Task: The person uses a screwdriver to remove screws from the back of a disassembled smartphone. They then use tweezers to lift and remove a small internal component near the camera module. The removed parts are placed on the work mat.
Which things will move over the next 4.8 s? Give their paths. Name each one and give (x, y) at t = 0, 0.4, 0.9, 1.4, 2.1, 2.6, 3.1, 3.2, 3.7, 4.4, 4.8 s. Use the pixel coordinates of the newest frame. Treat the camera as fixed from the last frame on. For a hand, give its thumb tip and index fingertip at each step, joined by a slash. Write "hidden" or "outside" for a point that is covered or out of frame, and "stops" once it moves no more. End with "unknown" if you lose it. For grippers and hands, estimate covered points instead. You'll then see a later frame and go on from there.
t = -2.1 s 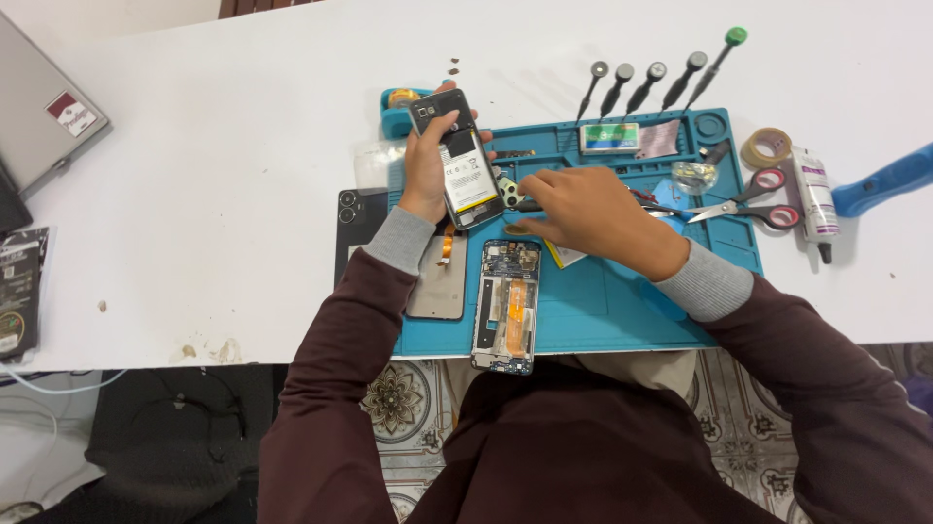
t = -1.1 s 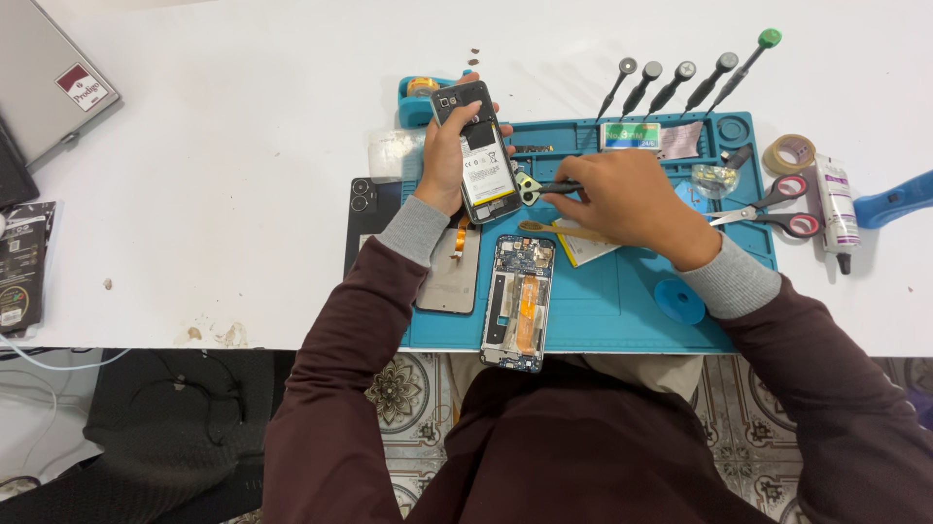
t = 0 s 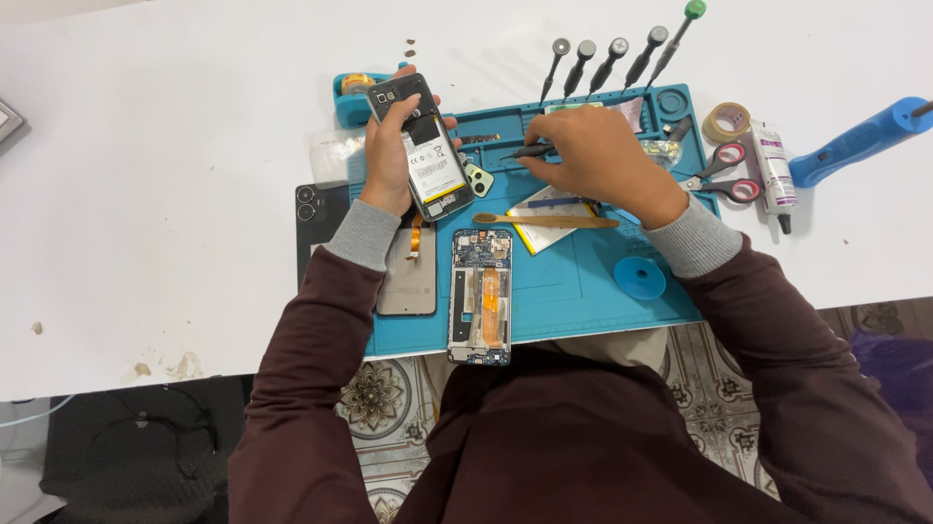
black tweezers: (535, 150) (534, 147) (526, 177) (524, 182) (489, 195) (485, 198) (485, 198) (485, 197) (486, 199) (467, 217) (475, 221)
left hand: (411, 99)/(412, 66) (414, 98)/(413, 64) (425, 94)/(423, 60) (418, 98)/(417, 62) (415, 102)/(413, 65) (421, 102)/(414, 63) (423, 103)/(413, 62) (422, 103)/(414, 61) (421, 103)/(413, 64) (395, 93)/(411, 63) (359, 104)/(410, 65)
right hand: (523, 162)/(534, 144) (521, 160)/(532, 142) (504, 196)/(516, 178) (501, 202)/(515, 187) (481, 220)/(479, 194) (477, 220)/(474, 197) (476, 220)/(476, 198) (476, 220)/(475, 198) (476, 222)/(476, 198) (482, 228)/(465, 211) (472, 245)/(473, 210)

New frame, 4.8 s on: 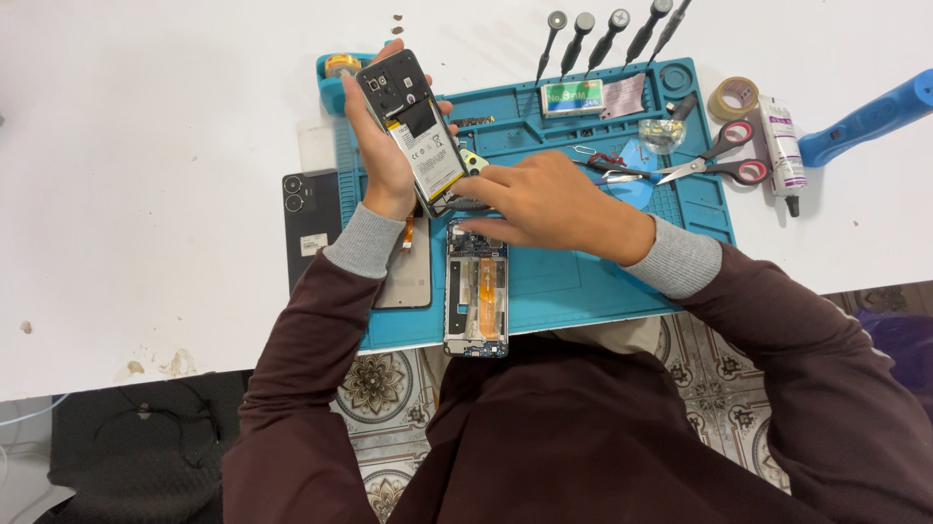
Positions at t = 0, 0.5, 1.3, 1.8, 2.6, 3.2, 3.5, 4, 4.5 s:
black tweezers: (471, 207) (467, 208) (464, 208) (457, 208) (445, 209) (450, 209) (448, 209) (458, 209) (444, 208)
left hand: (347, 86)/(400, 42) (330, 94)/(399, 40) (344, 87)/(402, 40) stops
right hand: (468, 232)/(469, 195) (470, 226)/(466, 200) (462, 227)/(472, 203) (483, 216)/(446, 204) (479, 226)/(448, 206) (455, 229)/(456, 203) (458, 231)/(458, 207) (461, 230)/(462, 199) (465, 229)/(457, 206)

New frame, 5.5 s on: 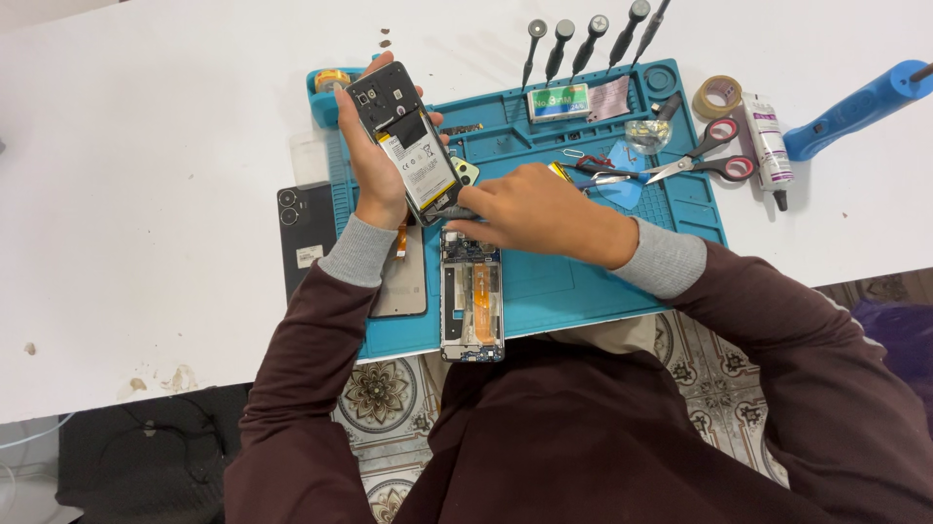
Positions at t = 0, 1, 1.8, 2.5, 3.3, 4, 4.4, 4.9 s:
opened black smartphone with white battery: (404, 143) (410, 142) (413, 144) (413, 144) (412, 145) (421, 148) (427, 154) (428, 156)
black tweezers: (459, 213) (510, 142) (507, 150) (480, 191) (478, 195) (514, 100) (508, 104) (507, 105)
left hand: (338, 97)/(390, 54) (348, 95)/(392, 55) (345, 88)/(400, 59) (346, 87)/(403, 61) (346, 89)/(404, 62) (353, 89)/(435, 79) (358, 91)/(452, 85) (360, 93)/(454, 87)
right hand: (455, 233)/(477, 208) (498, 157)/(510, 139) (490, 172)/(497, 148) (467, 217)/(470, 191) (463, 221)/(468, 196) (498, 113)/(518, 93) (493, 117)/(512, 98) (492, 119)/(512, 100)

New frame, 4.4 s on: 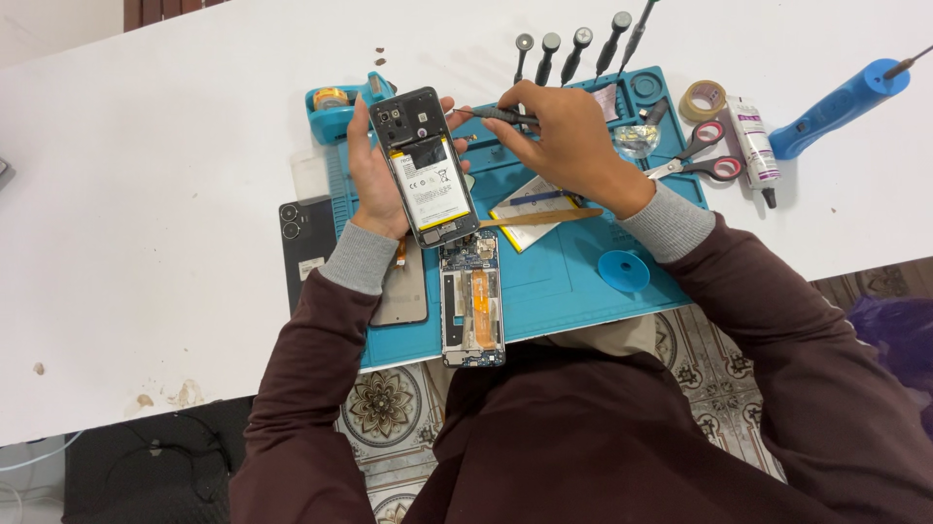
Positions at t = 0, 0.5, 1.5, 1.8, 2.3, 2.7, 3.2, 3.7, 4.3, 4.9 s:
opened black smartphone with white battery: (424, 166) (425, 169) (426, 169) (427, 169) (397, 153) stops
black tweezers: (501, 115) (500, 117) (498, 118) (499, 118) (494, 156) (471, 199) stops
left hand: (355, 108)/(446, 100) (357, 110)/(448, 101) (356, 114)/(448, 103) (357, 114)/(449, 103) (319, 104)/(403, 83) (318, 108)/(390, 85) (328, 106)/(395, 86) (334, 106)/(397, 85) stops
right hand: (487, 128)/(505, 110) (486, 131)/(504, 111) (485, 131)/(504, 113) (485, 131)/(504, 113) (473, 175)/(482, 152) (464, 219)/(470, 198) (465, 219)/(477, 194) (463, 220)/(468, 198) stops

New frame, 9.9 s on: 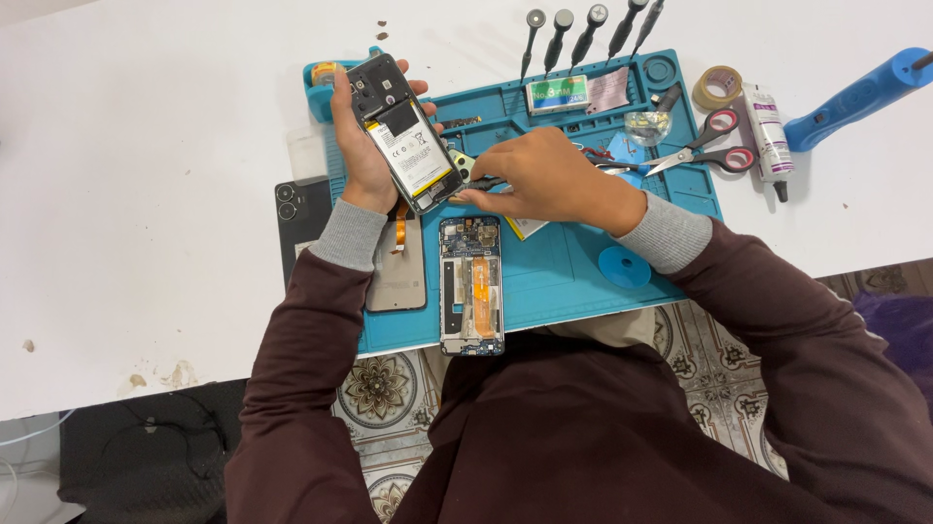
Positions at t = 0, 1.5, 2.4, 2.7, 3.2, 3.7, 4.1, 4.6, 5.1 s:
opened black smartphone with white battery: (402, 134) (360, 121) (372, 118) (371, 111) (337, 75) (341, 81) (342, 80) (343, 80) (355, 79)
black tweezers: (483, 183) (467, 177) (475, 145) (477, 164) (475, 164) (470, 165) stops
left hand: (335, 82)/(403, 65) (272, 114)/(338, 62) (359, 114)/(390, 80) (349, 117)/(398, 87) (343, 90)/(382, 71) (342, 91)/(385, 73) (345, 91)/(384, 74) (348, 89)/(387, 78) (355, 102)/(405, 92)
right hand: (465, 203)/(484, 183) (461, 202)/(468, 167) (442, 185)/(455, 179) (455, 193)/(459, 165) (467, 177)/(455, 152) (465, 185)/(451, 154) stops

